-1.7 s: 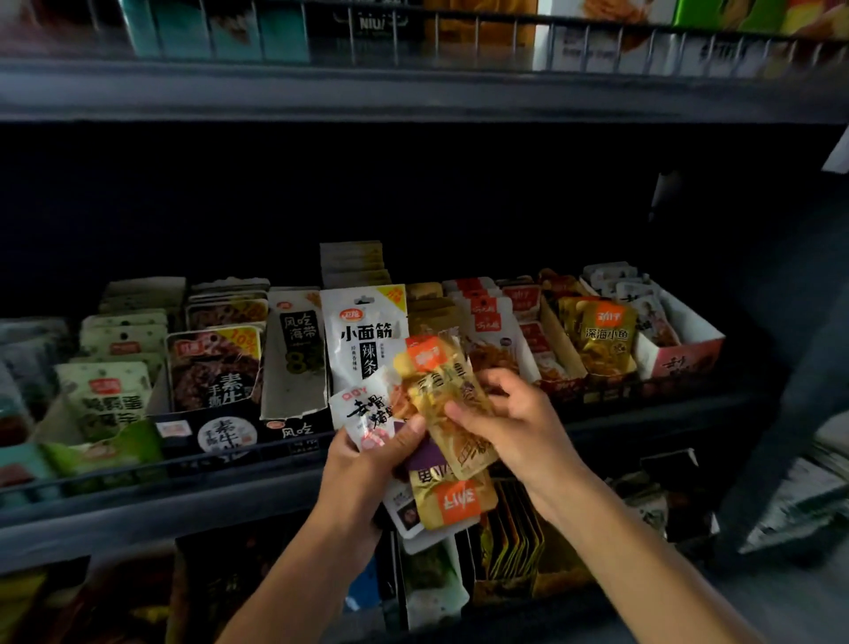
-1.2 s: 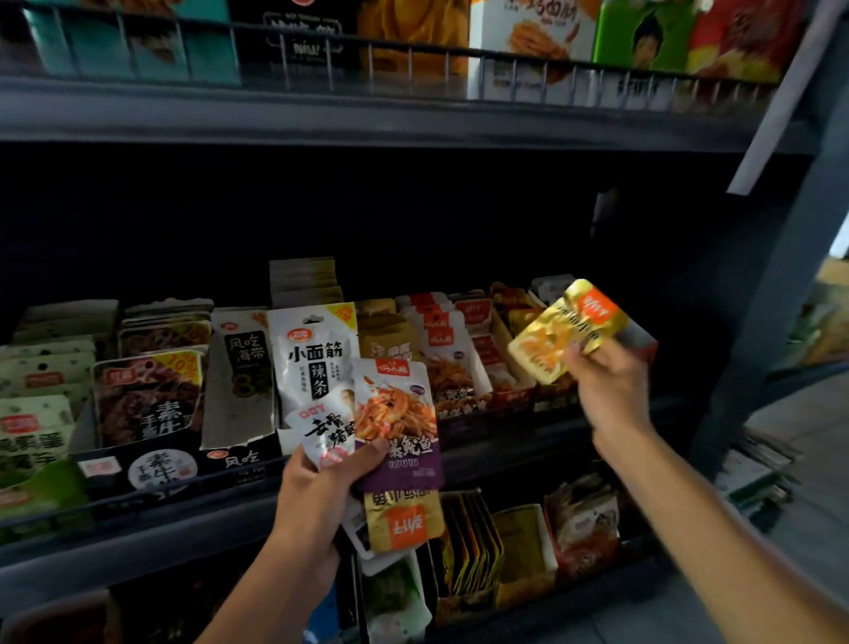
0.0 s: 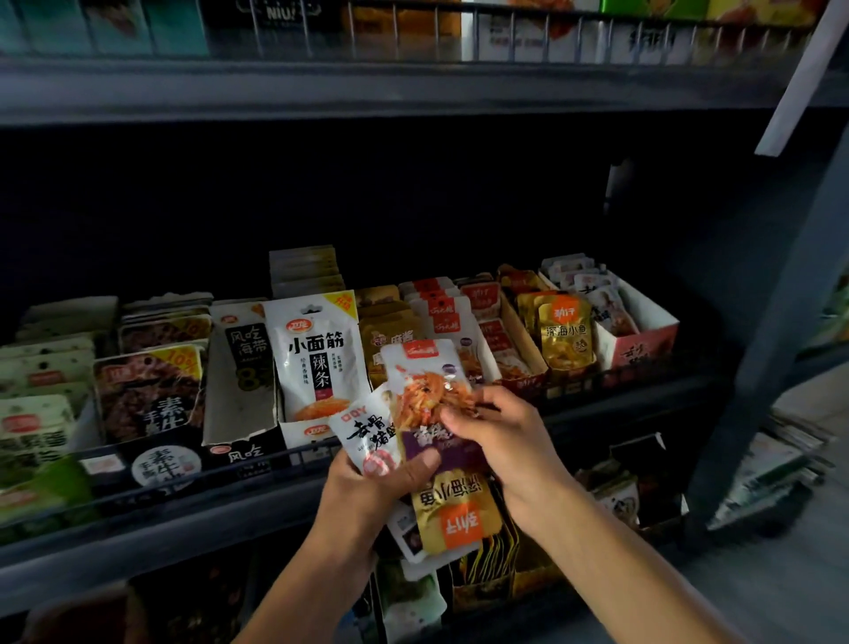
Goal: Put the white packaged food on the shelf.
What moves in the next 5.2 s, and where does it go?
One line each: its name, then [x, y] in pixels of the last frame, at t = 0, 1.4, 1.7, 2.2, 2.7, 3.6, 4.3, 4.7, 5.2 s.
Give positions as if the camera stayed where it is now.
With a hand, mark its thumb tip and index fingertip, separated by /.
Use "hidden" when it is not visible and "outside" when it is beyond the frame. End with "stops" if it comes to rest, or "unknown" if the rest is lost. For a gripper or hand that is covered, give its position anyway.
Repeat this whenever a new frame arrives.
yellow fish snack packet: [454, 506] [373, 470] [403, 432] [515, 350] [569, 338] [566, 329] stops
white and pink pork trotter packet: [375, 445] [288, 456] [322, 483] [364, 452] [414, 430] [432, 383] [630, 287] [622, 295] [609, 308]
white and purple squid packet: [434, 405] hidden [352, 573] [381, 530] [404, 512] [377, 430] [462, 379] [463, 386] [468, 321]
white and black kelp packet: [427, 564] [357, 580] [355, 601] [389, 552] [434, 526] [397, 529] [475, 456] [460, 473] [402, 428]
left hand: [440, 464]/[423, 431] [357, 473]/[349, 440] [362, 486]/[347, 448] [380, 448]/[364, 413] [426, 429]/[401, 399] [411, 432]/[394, 391] [487, 383]/[463, 352] [494, 399]/[469, 365] [388, 412]/[385, 371]
right hand: [439, 410]/[450, 394] [369, 493]/[374, 449] [388, 457]/[393, 433] [557, 362]/[557, 341] [563, 295]/[551, 292] [454, 354]/[464, 350] [650, 283]/[646, 279] [556, 308]/[553, 310] [487, 300]/[480, 292]

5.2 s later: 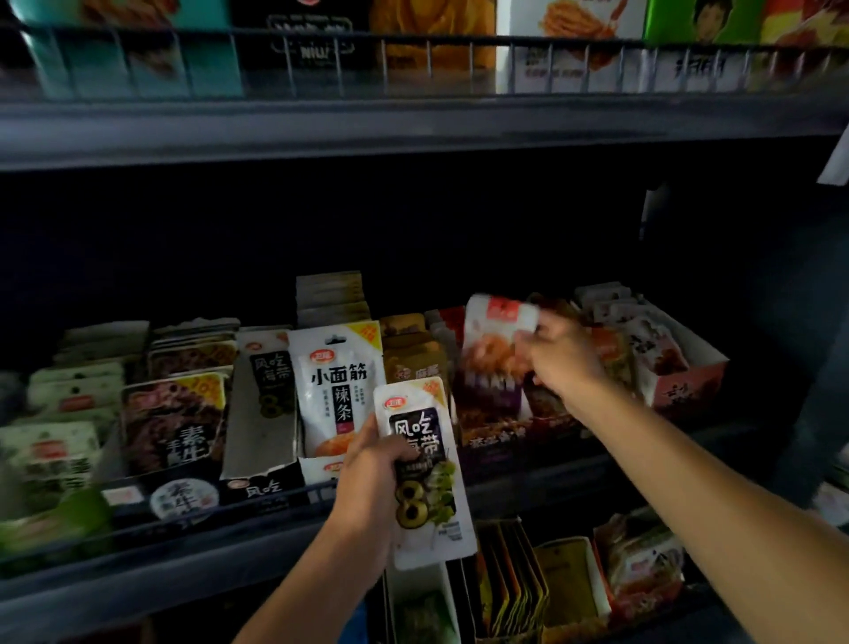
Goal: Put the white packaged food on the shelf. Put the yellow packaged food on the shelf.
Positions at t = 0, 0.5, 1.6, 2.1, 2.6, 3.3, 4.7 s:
white and purple squid packet: [496, 353] [481, 391] stops
white and black kelp packet: [424, 470] [390, 431] [265, 382] stops
bunch of yellow fish snack packets: hidden hidden outside outside outside outside [188, 606]
white and teal pork trotter packet: hidden hidden outside hidden hidden outside [99, 555]
left hand: [410, 452]/[409, 407] [370, 427]/[367, 395] outside unknown
right hand: [516, 333]/[509, 324] [378, 405]/[389, 380] outside outside outside outside [265, 594]/[286, 539]

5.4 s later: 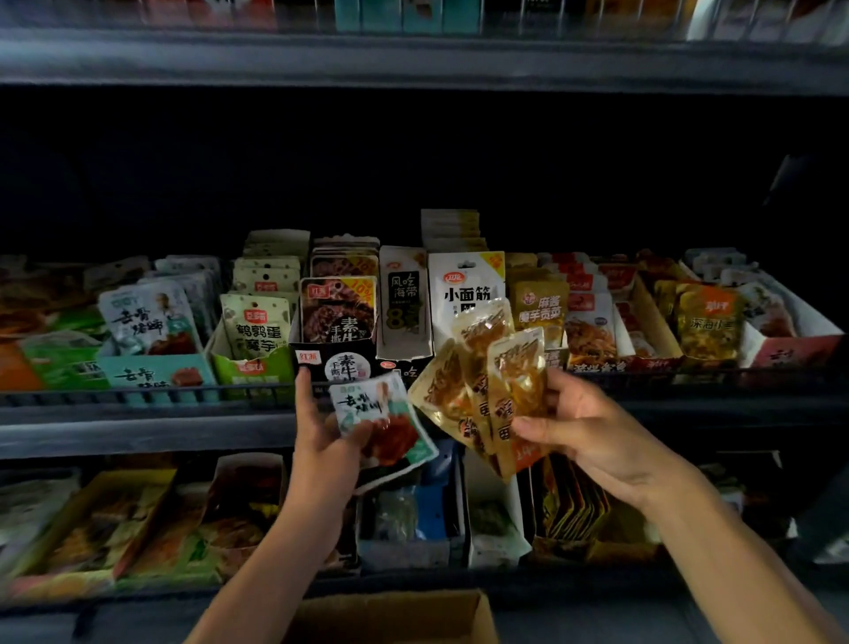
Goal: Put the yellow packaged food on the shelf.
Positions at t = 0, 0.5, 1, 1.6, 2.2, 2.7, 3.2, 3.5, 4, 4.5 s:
bunch of yellow fish snack packets: [488, 388] [544, 586] [513, 433] [522, 377] [508, 396] [520, 393] [709, 343] [844, 330] [738, 313] [738, 317]
white and teal pork trotter packet: [382, 429] [468, 638] [512, 510] [530, 492] [529, 519] [485, 465] [624, 433] [650, 391] [661, 325] [668, 288]
left hand: [369, 421]/[341, 367] [507, 517]/[505, 525] [469, 442]/[475, 438] [494, 400]/[509, 398] [474, 396]/[502, 397] [436, 383]/[457, 387] [569, 393]/[601, 358] [619, 335]/[628, 354] [684, 267]/[664, 272] [666, 276]/[663, 272]
right hand: [514, 434]/[498, 386] [518, 502]/[456, 435] [533, 460]/[527, 437] [521, 393]/[527, 372] [505, 398]/[495, 396] [537, 389]/[523, 388] [684, 324]/[678, 316] [821, 315]/[837, 290] [722, 326]/[731, 302] [732, 339]/[755, 322]

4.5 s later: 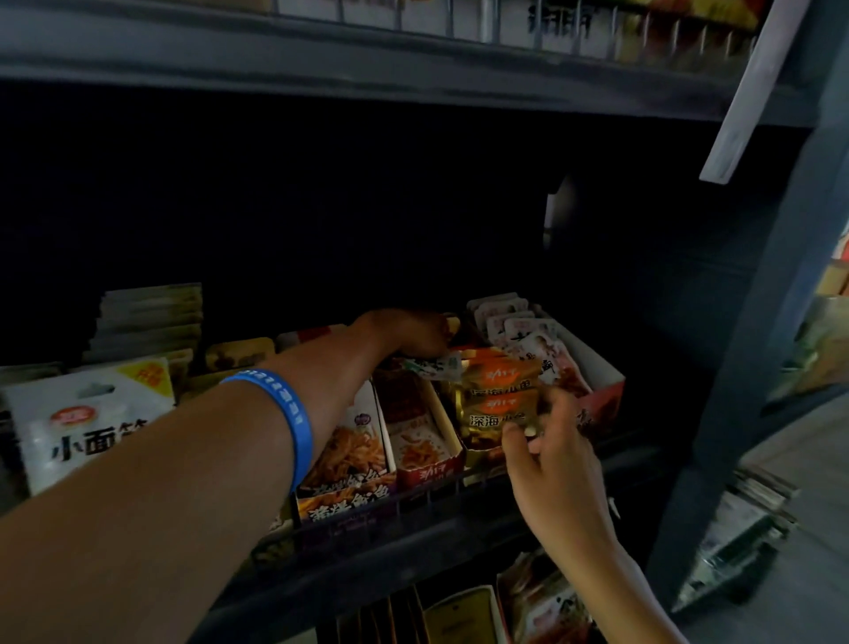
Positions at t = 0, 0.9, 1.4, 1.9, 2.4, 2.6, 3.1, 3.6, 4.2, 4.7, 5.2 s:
bunch of yellow fish snack packets: [499, 398] [488, 394] [484, 388] [479, 390] [481, 395] [480, 390] [461, 412] hidden hidden hidden hidden
white and teal pork trotter packet: [427, 365] [382, 376] [424, 466] [428, 483] [440, 494] [441, 489] [356, 571] outside outside outside outside
left hand: [445, 339]/[448, 331] [417, 322]/[418, 313] [481, 396]/[454, 419] [481, 395]/[437, 423] [478, 402]/[447, 413] [484, 407]/[454, 436] [349, 417]/[361, 473] outside outside outside outside
right hand: [506, 421]/[529, 393] [486, 416]/[504, 419] [478, 409]/[498, 332] [489, 380]/[462, 315] [424, 314]/[433, 305] [506, 294]/[490, 304] [364, 547]/[355, 509] outside outside outside outside

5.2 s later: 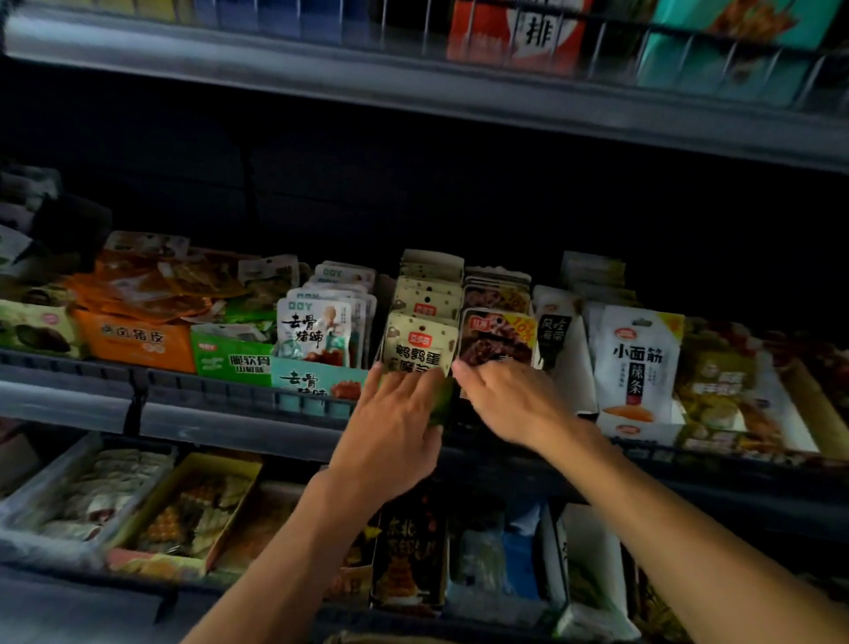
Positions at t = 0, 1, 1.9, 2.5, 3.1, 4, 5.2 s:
left hand: [439, 421]/[436, 373] [446, 411]/[436, 371] [475, 387]/[488, 378] [473, 389]/[486, 380] [489, 389]/[478, 386] [498, 388]/[489, 366] [555, 411]/[541, 389]
right hand: [454, 356]/[485, 404] [478, 309]/[477, 290] [492, 385]/[486, 299] [498, 358]/[498, 268] [521, 315]/[526, 262] [565, 369]/[580, 376] [630, 330]/[623, 327]

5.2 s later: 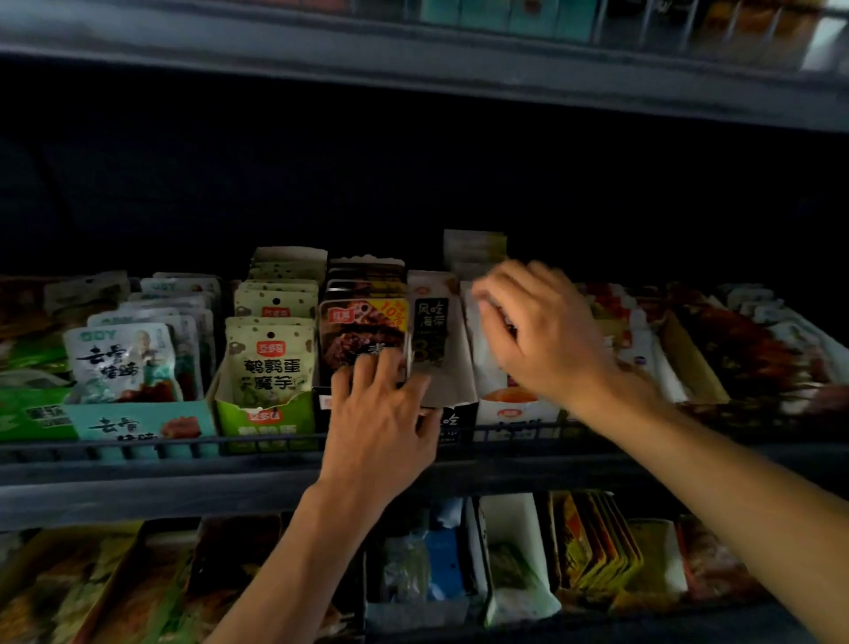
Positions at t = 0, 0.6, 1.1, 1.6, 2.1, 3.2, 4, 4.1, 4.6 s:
left hand: [430, 409]/[415, 386] [578, 443]/[580, 422] [610, 374]/[624, 374] [675, 370]/[665, 369] [835, 381]/[807, 356] [753, 349]/[751, 342] [760, 371]/[771, 321] [755, 373]/[766, 319] [770, 374]/[778, 324]
right hand: [488, 311]/[484, 308] [590, 425]/[584, 396] [624, 434]/[606, 390] [676, 430]/[660, 394] [775, 441]/[734, 425] [758, 410]/[731, 387] [740, 405]/[734, 411] [741, 415]/[734, 419] [820, 399]/[803, 390]

